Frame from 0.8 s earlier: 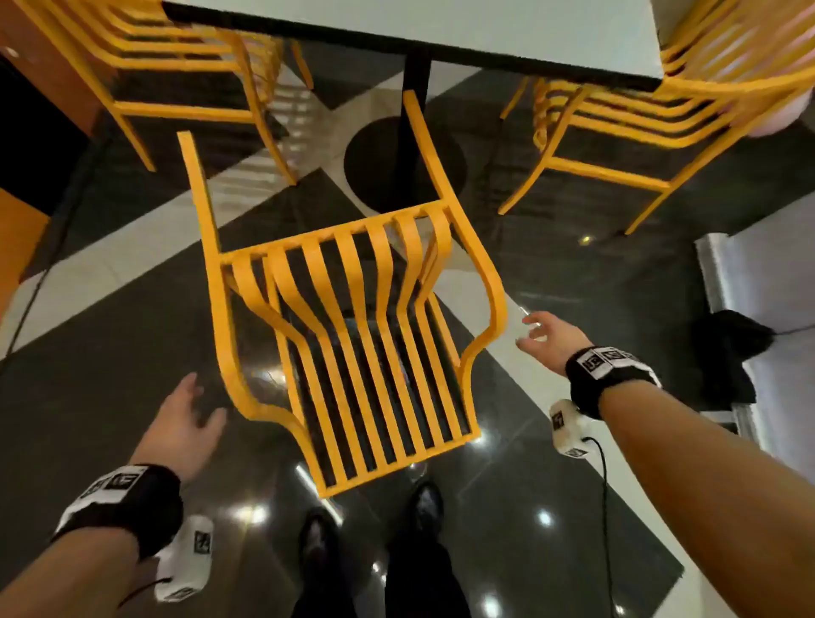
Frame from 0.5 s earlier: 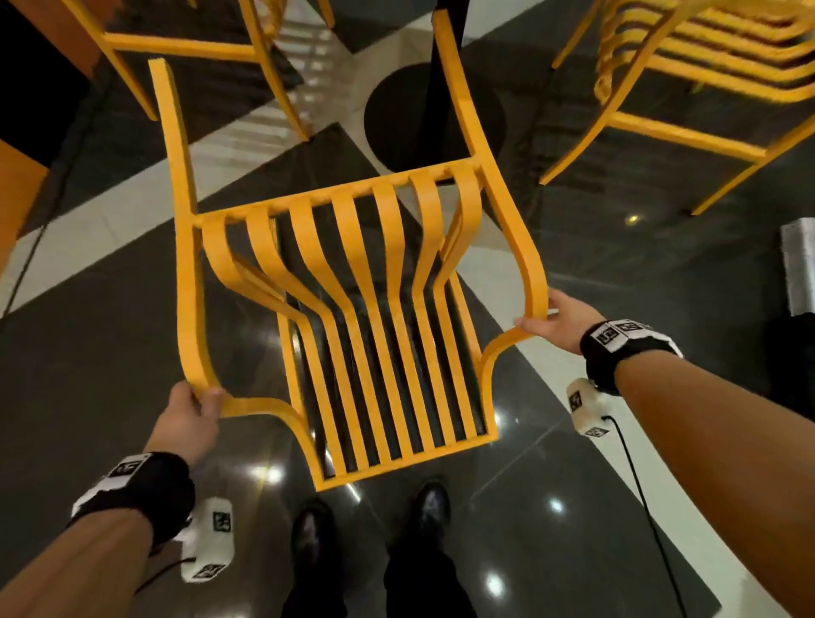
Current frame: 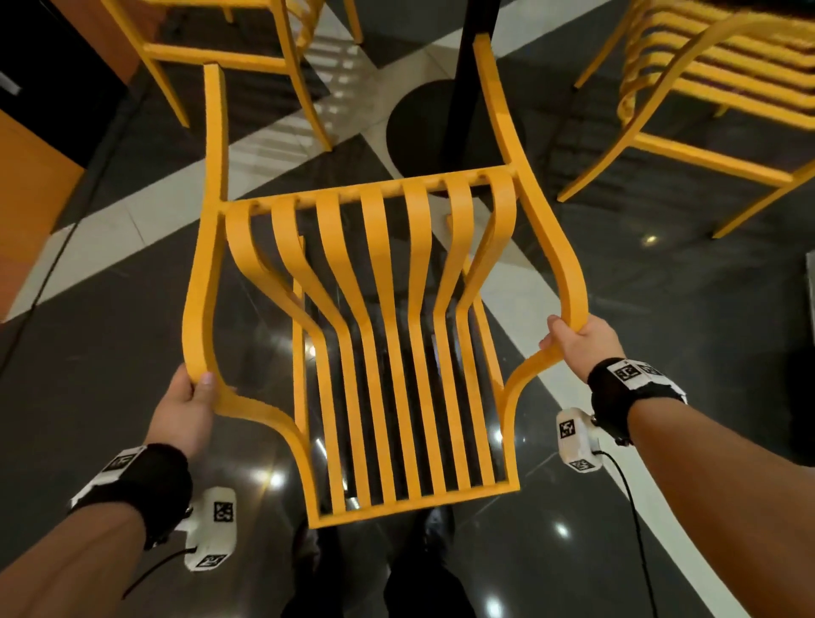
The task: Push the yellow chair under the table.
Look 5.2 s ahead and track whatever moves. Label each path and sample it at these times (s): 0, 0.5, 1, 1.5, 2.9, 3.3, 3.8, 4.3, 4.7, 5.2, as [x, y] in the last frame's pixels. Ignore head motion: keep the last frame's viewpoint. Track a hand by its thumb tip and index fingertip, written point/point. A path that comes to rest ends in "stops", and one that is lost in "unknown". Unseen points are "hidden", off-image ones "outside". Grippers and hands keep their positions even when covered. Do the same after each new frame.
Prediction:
yellow slatted armchair: [379, 325] [405, 389] [394, 391] [394, 383] [393, 267] [395, 271] [428, 195] [431, 144] [431, 125] [435, 135]
left hand: [210, 371]/[223, 367] [154, 264]/[168, 287] [281, 527]/[269, 503] [251, 583]/[247, 580] [155, 421]/[212, 389] [60, 401]/[96, 340] [154, 215]/[146, 192] [208, 94]/[197, 92] [222, 38]/[211, 37] [248, 70]/outside
right hand: [554, 317]/[545, 339] [648, 359]/[644, 384] [727, 292]/[700, 309] [659, 278]/[731, 276] [524, 539]/[525, 479] outside/[662, 502] [698, 337]/[701, 316] [668, 187]/[675, 179] [652, 138]/[664, 137] [701, 155]/[738, 110]

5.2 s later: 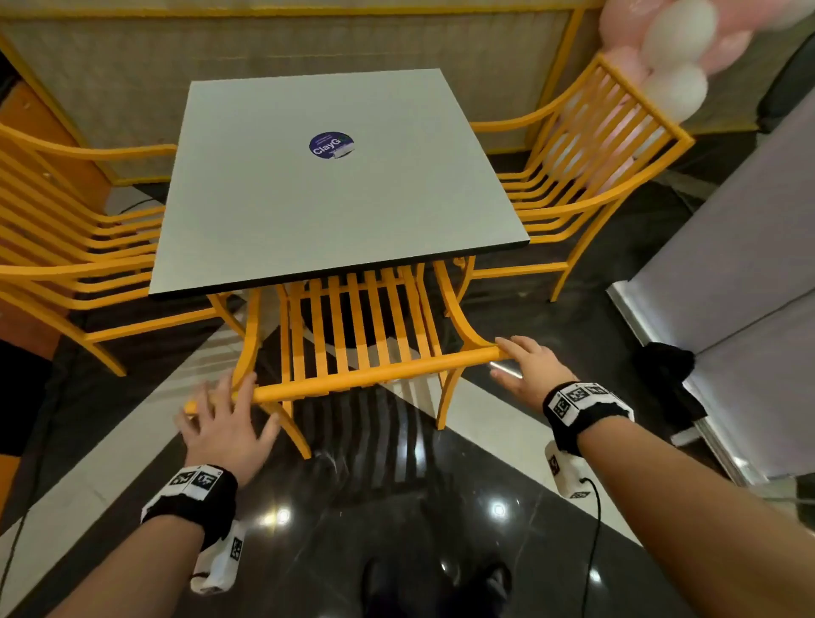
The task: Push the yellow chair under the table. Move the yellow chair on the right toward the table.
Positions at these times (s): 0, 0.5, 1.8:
right hand: [492, 370]/[498, 338] [631, 296]/[665, 252] unknown

